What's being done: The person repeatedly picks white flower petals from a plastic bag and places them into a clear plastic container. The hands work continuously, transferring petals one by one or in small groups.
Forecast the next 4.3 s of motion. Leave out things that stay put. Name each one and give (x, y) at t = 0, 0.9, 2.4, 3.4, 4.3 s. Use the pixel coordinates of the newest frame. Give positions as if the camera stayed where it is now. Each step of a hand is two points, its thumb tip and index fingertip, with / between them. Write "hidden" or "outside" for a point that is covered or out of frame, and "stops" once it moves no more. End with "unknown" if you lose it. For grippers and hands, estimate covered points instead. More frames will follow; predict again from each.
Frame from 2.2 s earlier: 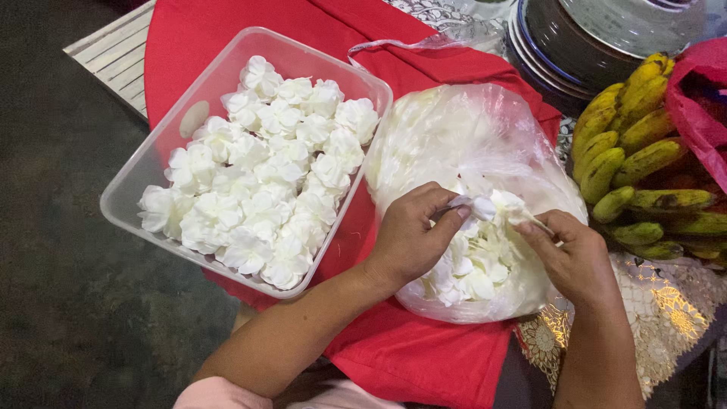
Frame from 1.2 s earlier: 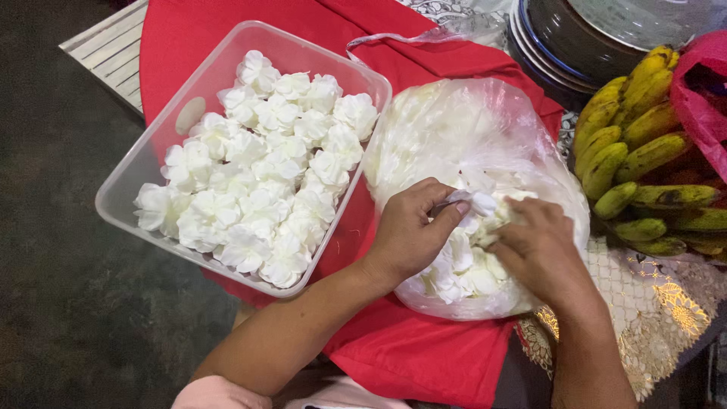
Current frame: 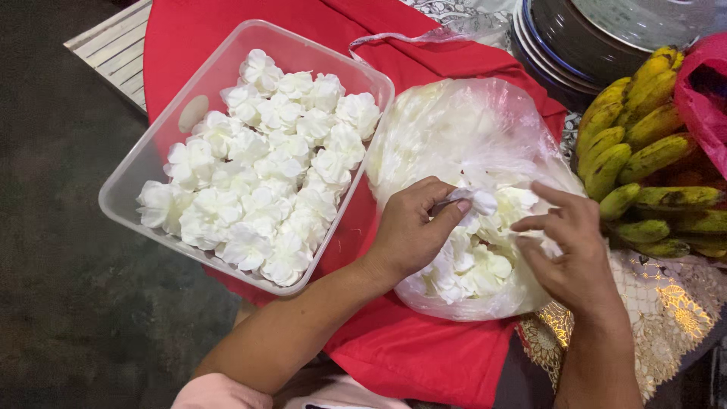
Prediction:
stack of white fabric petals: (477, 200) (501, 251) (498, 254) (479, 219) (495, 236)
left hand: (465, 207)/(465, 199) (492, 261)/(500, 246) (478, 261)/(485, 255) (471, 228)/(462, 226) (488, 261)/(493, 252)
right hand: (519, 241)/(516, 226) (530, 247)/(516, 260) (509, 249)/(502, 239) (502, 269)/(509, 254) (493, 252)/(523, 203)

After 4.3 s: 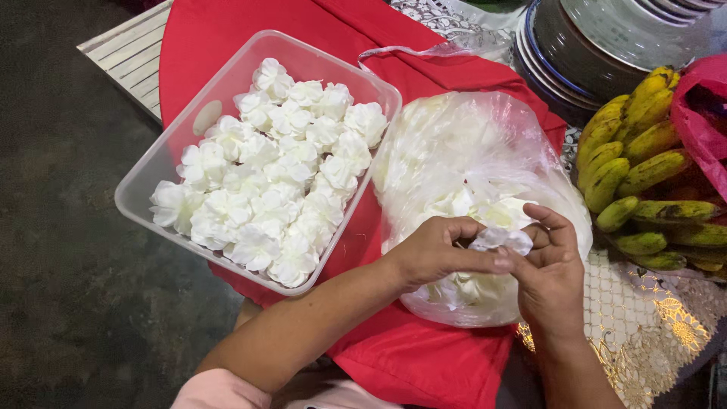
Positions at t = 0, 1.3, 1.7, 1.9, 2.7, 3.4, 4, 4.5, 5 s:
stack of white fabric petals: (501, 240) (474, 199) (469, 194) (468, 196) (474, 201) stops
left hand: (494, 264)/(498, 255) (464, 197)/(460, 214) (461, 193)/(452, 211) (460, 193)/(452, 210) (464, 197)/(455, 216) (464, 197)/(463, 212) (463, 196)/(461, 210) (465, 197)/(461, 213) (464, 198)/(457, 216)
right hand: (499, 255)/(529, 209) (487, 238)/(488, 227) (529, 228)/(530, 222) (543, 234)/(550, 229) (498, 237)/(504, 225) (477, 236)/(480, 223) (510, 229)/(520, 227) (499, 250)/(505, 230) (544, 217)/(542, 219)

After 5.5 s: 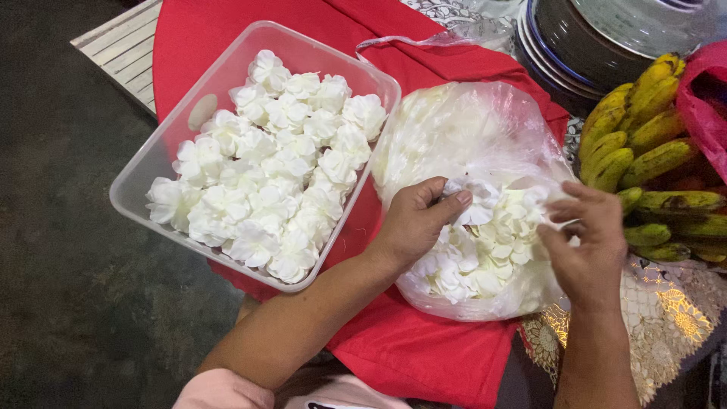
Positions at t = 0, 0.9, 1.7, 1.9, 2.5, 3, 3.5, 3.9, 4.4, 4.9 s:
stack of white fabric petals: (475, 199) (497, 250) (495, 243) (499, 250) (500, 238) (491, 223) (489, 235) (503, 238) (498, 245) (472, 205)
white fabric petal: hidden hidden hidden hidden (527, 229) (484, 284) hidden hidden hidden hidden
left hand: (467, 196)/(463, 212) (494, 247)/(494, 239) (490, 245)/(480, 243) (492, 250)/(489, 244) (491, 241)/(478, 238) (483, 232)/(477, 228) (486, 238)/(488, 242) (487, 237)/(494, 245) (498, 248)/(499, 252) (466, 201)/(462, 216)
right hand: (539, 229)/(550, 209) (541, 217)/(554, 221) (523, 241)/(547, 213) (507, 248)/(515, 218) (540, 232)/(543, 224) (491, 274)/(497, 267) (490, 249)/(502, 240) (505, 246)/(532, 227) (511, 249)/(515, 218) (528, 232)/(541, 220)

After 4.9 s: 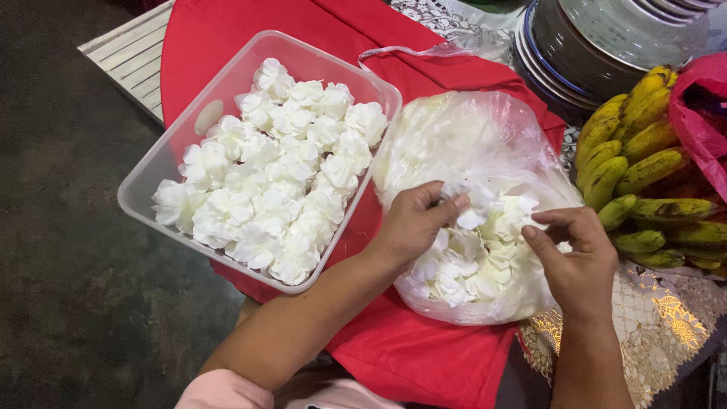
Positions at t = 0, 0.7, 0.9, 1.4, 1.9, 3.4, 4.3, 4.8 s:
stack of white fabric petals: (470, 203) (472, 201) (472, 199) (474, 200) (472, 200) (472, 197) (473, 200) (479, 218)
white fabric petal: hidden (522, 213) (534, 212) (533, 218) (547, 212) (508, 234) hidden hidden
left hand: (464, 200)/(461, 214) (466, 197)/(461, 212) (466, 195)/(458, 211) (468, 196)/(460, 213) (467, 197)/(458, 214) (465, 195)/(458, 210) (467, 197)/(455, 216) (474, 216)/(473, 222)
right hand: (525, 231)/(538, 219) (507, 221)/(511, 229) (524, 224)/(516, 206) (531, 220)/(523, 209) (530, 224)/(526, 202) (512, 240)/(515, 230) (511, 239)/(512, 236) (538, 224)/(543, 222)

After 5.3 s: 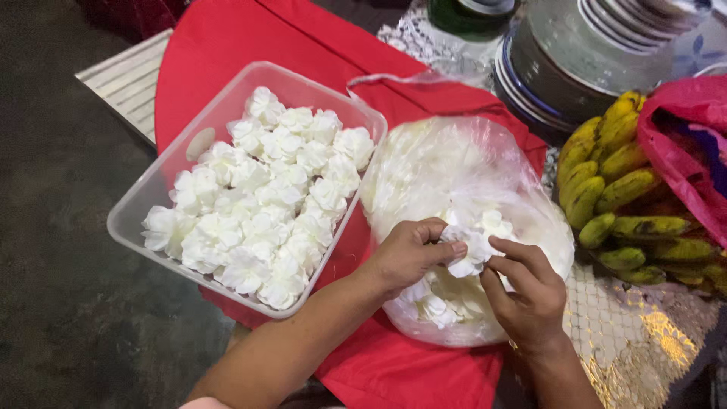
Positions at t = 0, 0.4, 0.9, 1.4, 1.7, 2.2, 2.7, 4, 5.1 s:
stack of white fabric petals: (468, 250) (455, 225) stops
left hand: (464, 247)/(465, 248) (449, 223)/(450, 226) (451, 219)/(449, 231) (447, 217)/(440, 229) stops
right hand: (487, 268)/(490, 260) (504, 242)/(510, 238) (469, 273)/(462, 259) (517, 233)/(524, 235) (487, 281)/(489, 271) (497, 253)/(495, 254) (519, 246)/(525, 229) (521, 261)/(518, 255) (509, 254)/(512, 246)

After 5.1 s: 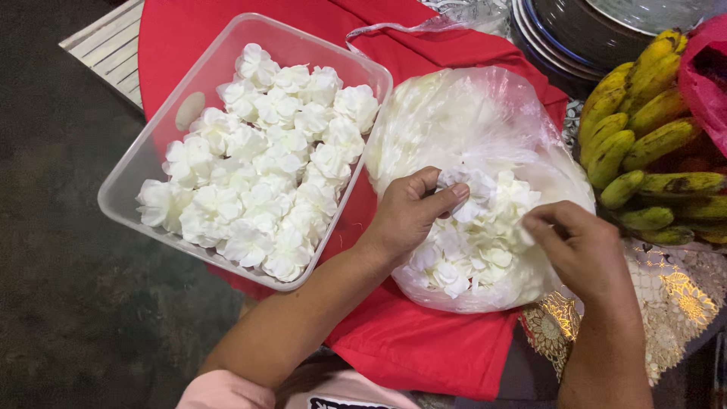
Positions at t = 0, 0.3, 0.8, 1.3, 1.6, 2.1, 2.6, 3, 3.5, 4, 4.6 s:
white fabric petal: hidden hidden hidden hidden hidden hidden hidden hidden hidden (507, 212) (521, 245)
right hand: (528, 223)/(530, 215) (483, 247)/(478, 222) (498, 225)/(497, 217) (479, 260)/(480, 230) (504, 222)/(505, 220) (529, 210)/(524, 210) (530, 206)/(538, 209) (493, 250)/(482, 225) (491, 246)/(483, 219) (515, 216)/(508, 216) (539, 247)/(537, 236)

